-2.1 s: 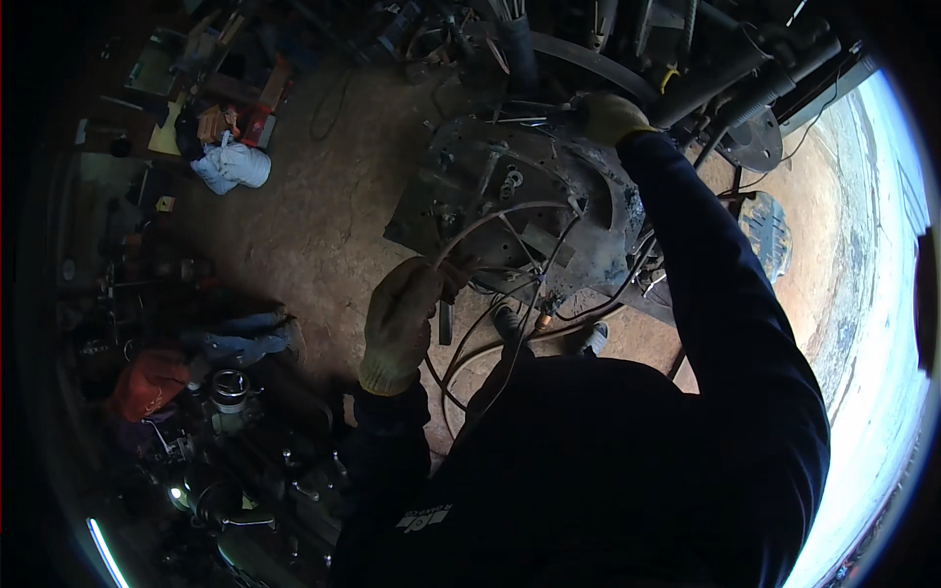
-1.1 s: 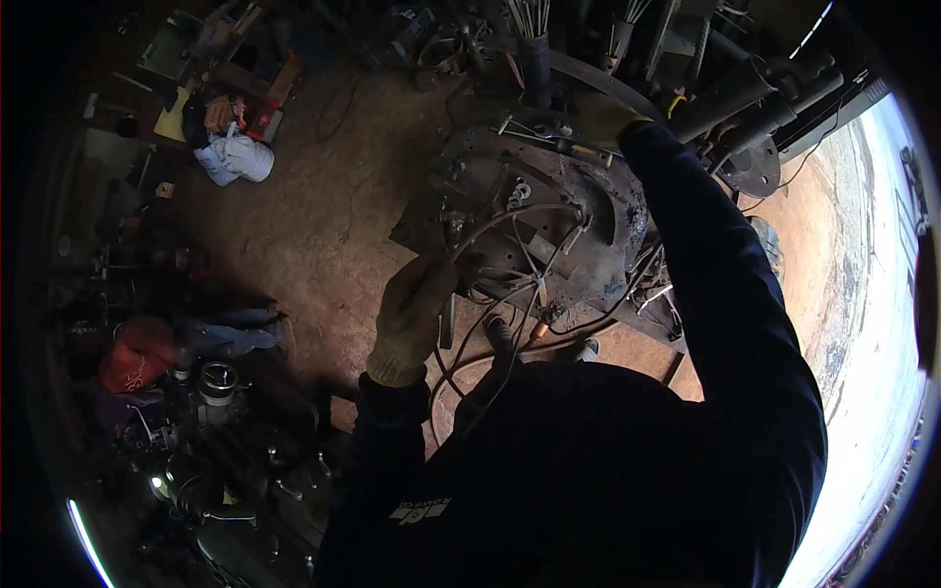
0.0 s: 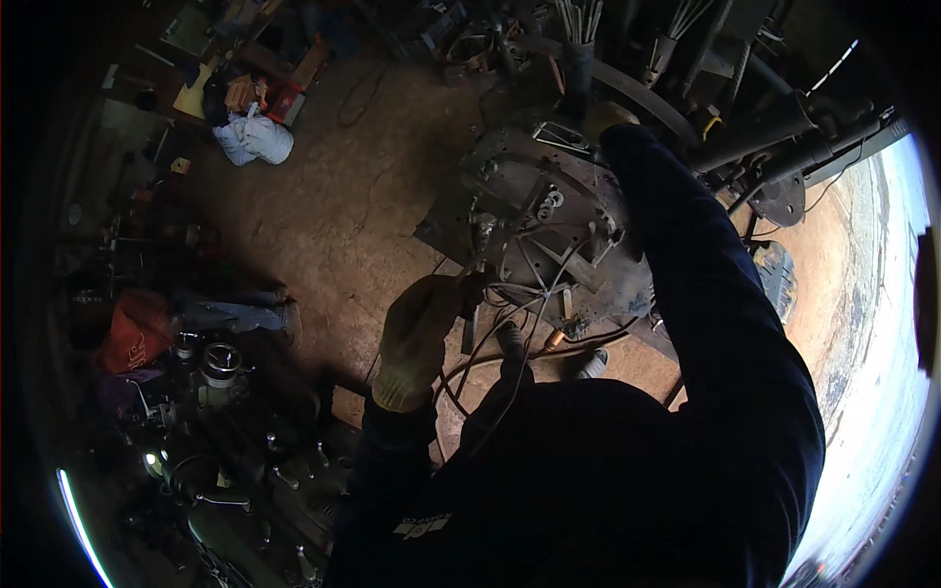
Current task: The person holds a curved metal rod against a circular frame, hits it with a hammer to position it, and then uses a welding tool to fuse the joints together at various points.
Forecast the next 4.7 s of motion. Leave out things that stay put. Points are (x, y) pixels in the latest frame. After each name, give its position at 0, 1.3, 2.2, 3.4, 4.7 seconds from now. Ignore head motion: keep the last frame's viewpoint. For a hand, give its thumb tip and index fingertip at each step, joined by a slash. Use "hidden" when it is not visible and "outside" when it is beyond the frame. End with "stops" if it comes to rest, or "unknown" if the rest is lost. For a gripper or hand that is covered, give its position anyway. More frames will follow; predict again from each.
domed metal rod frame with spokes: (541, 294) (603, 316) (647, 324) (660, 328) (676, 339)
metal chipping hammer: hidden (669, 346) (698, 339) (653, 336) (646, 326)
left hand: (448, 287)/(472, 288) (496, 294)/(516, 290) (589, 264)/(588, 250) (610, 283)/(612, 269) (650, 309)/(654, 307)
right hand: (584, 124)/(589, 118) (689, 423)/(672, 354) (680, 375)/(680, 362) (644, 370)/(648, 357) (640, 366)/(646, 352)

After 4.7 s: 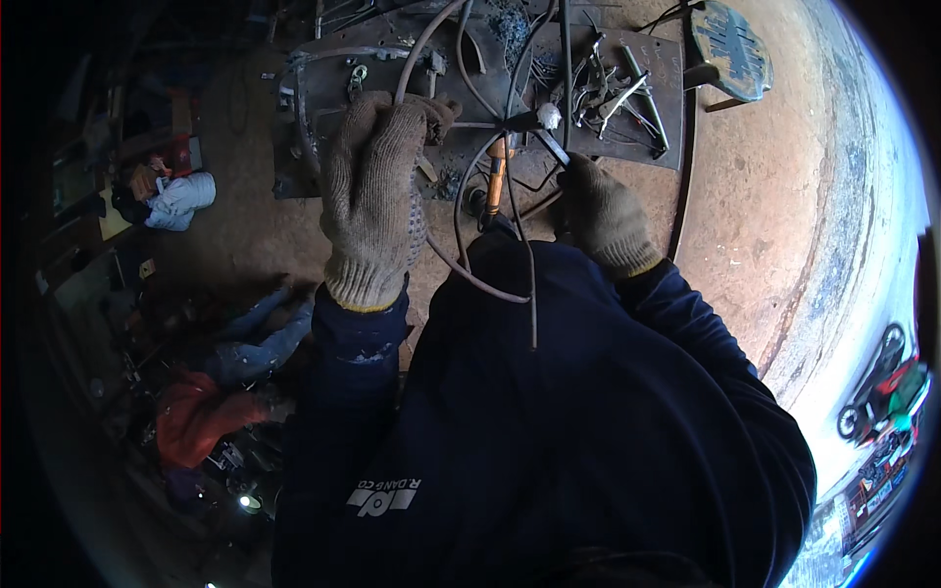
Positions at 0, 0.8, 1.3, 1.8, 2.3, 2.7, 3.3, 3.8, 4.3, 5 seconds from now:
metal chipping hammer: (544, 134) (555, 135) (561, 140) (547, 133) (571, 137) (532, 142) (548, 138) (542, 130) (535, 129) (532, 122)
left hand: (402, 118)/(426, 109) (384, 124)/(418, 124) (391, 126)/(417, 127) (406, 132)/(416, 111) (388, 128)/(410, 121) (385, 134)/(406, 121) (374, 130)/(395, 121) (369, 132)/(378, 119) (388, 144)/(399, 134) (394, 129)/(406, 126)

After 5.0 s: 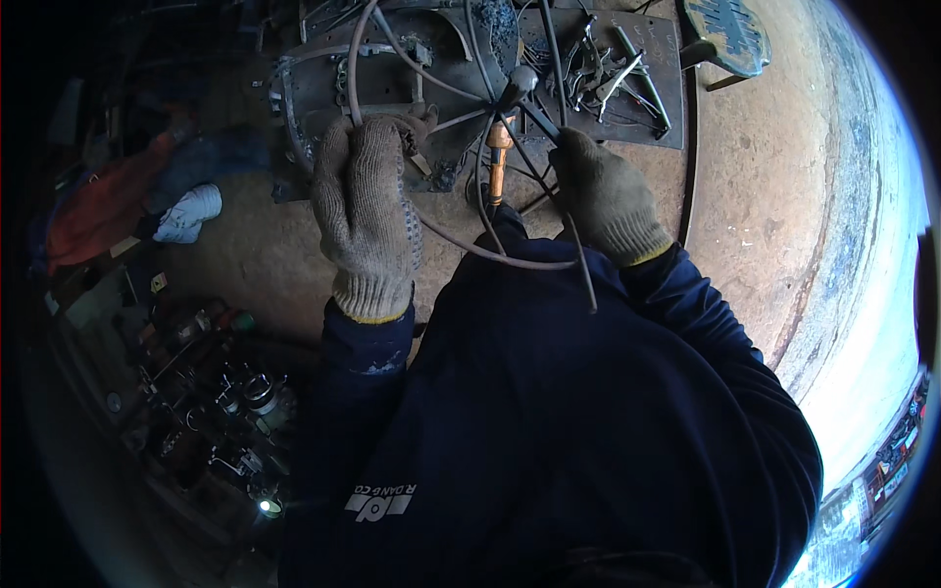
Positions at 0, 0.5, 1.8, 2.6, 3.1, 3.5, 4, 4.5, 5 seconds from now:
metal chipping hammer: (529, 109) (529, 103) (537, 90) (523, 105) (522, 105) (525, 102) (543, 91) (530, 92) (544, 81)
left hand: (378, 124)/(393, 120) (379, 133)/(384, 123) (376, 161)/(381, 151) (360, 161)/(364, 154) (355, 159)/(361, 152) (368, 157)/(365, 139) (370, 163)/(388, 148) (373, 162)/(368, 142) (385, 167)/(376, 138)
right hand: (557, 164)/(560, 139) (558, 156)/(563, 138) (559, 154)/(563, 143) (556, 157)/(562, 147) (554, 156)/(559, 145) (552, 151)/(561, 144) (572, 148)/(572, 124) (556, 145)/(566, 134) (562, 143)/(566, 117)

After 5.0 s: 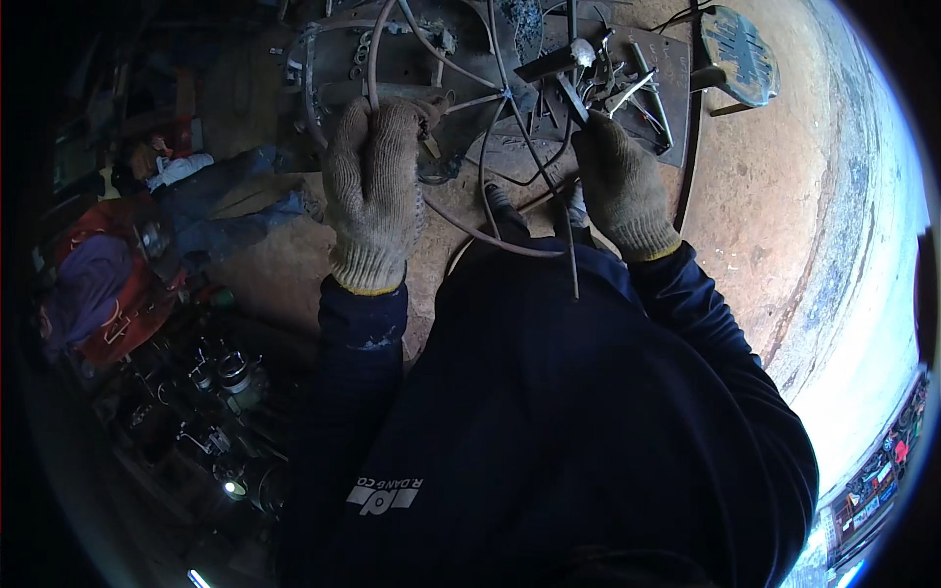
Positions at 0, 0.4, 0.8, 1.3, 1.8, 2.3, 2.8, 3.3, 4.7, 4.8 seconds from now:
domed metal rod frame with spokes: (497, 96) (501, 93) (503, 89) (505, 86) (505, 87) (505, 86) (501, 86) (503, 83) stops
metal chipping hammer: (565, 82) (558, 91) (549, 88) (542, 84) (542, 79) (545, 85) (548, 87) (538, 121) (543, 84) (537, 86)
left hand: (398, 144)/(395, 113) (395, 138)/(390, 105) (416, 137)/(409, 103) (419, 127)/(423, 112) (425, 117)/(437, 113) (417, 126)/(412, 108) (405, 140)/(400, 106) (401, 123)/(409, 91) (420, 111)/(422, 75) (419, 112)/(420, 77)
right hand: (574, 143)/(581, 119) (567, 145)/(573, 135) (570, 141)/(573, 127) (570, 132)/(574, 119) (572, 128)/(576, 120) (569, 138)/(571, 122) (570, 139)/(573, 122) (577, 149)/(568, 108) (563, 133)/(562, 97) (562, 132)/(560, 97)

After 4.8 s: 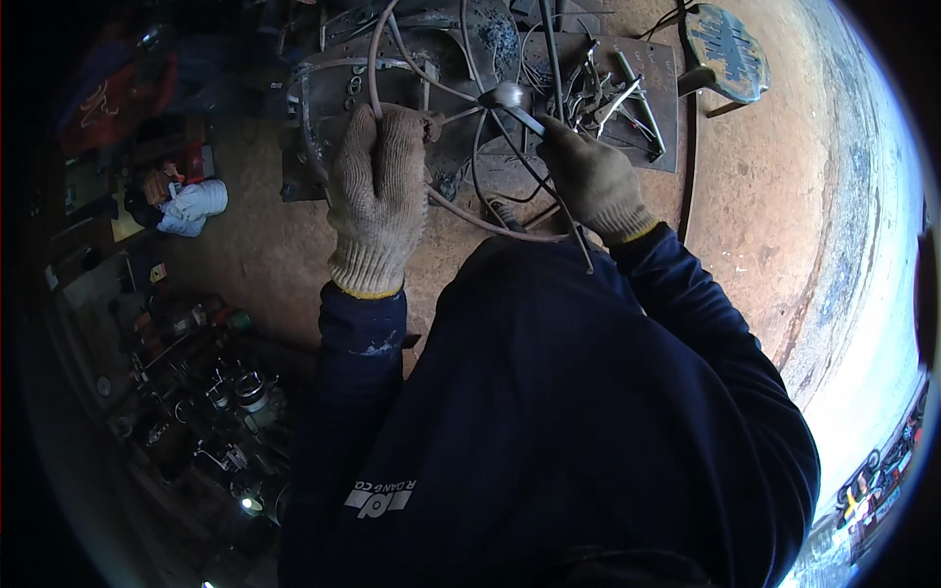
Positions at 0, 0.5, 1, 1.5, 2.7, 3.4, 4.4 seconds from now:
domed metal rod frame with spokes: (479, 107) (480, 107) (482, 116) (507, 121) (476, 42) (632, 85) (590, 162)
metal chipping hammer: (516, 109) (513, 104) (620, 106) (624, 116) (692, 109) (641, 44) (654, 73)
left hand: (404, 145)/(400, 114) (409, 146)/(409, 118) (307, 158)/(338, 144) (270, 175)/(306, 170) (414, 92)/(361, 85) (605, 229)/(636, 161) (580, 249)/(589, 183)
right hand: (544, 152)/(540, 118) (542, 149)/(545, 125) (616, 154)/(621, 142) (613, 165)/(619, 153) (637, 124)/(611, 141) (703, 86)/(682, 137) (682, 102)/(672, 135)

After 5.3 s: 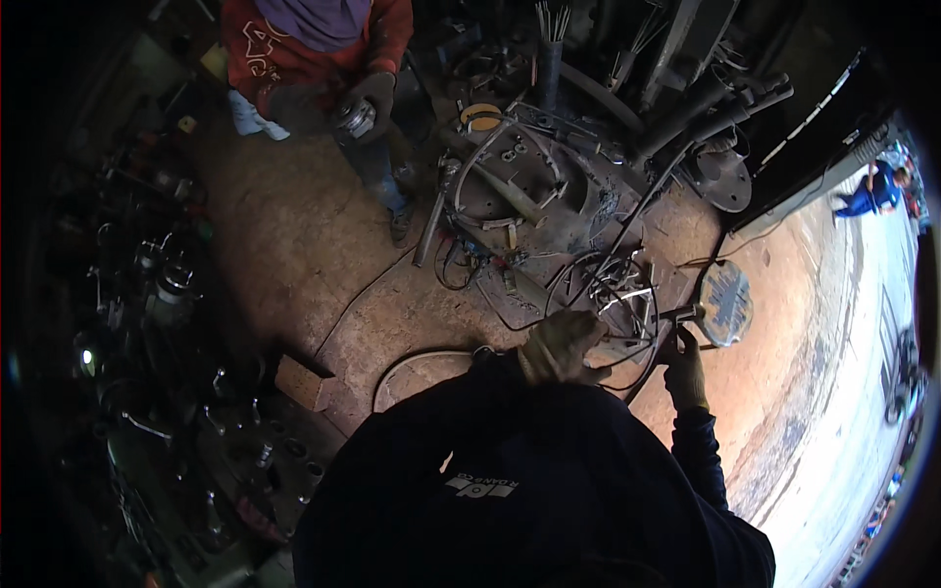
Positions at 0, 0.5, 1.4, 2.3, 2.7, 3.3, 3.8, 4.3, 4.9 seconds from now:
domed metal rod frame with spokes: (606, 313) (574, 322) (521, 311) (504, 284) stops
metal chipping hammer: (678, 319) (678, 269) (657, 302) (590, 278) (549, 262) (550, 255) (553, 250) (559, 252) (547, 250)
left hand: (605, 361)/(605, 333) (598, 361)/(577, 336) (539, 349)/(513, 331) (543, 310)/(507, 295) (548, 311)/(513, 295) stops
right hand: (668, 353)/(676, 326) (678, 299)/(672, 301) (649, 332)/(641, 334) (601, 310)/(595, 310) (563, 292)/(570, 292) (565, 286)/(569, 287) stops

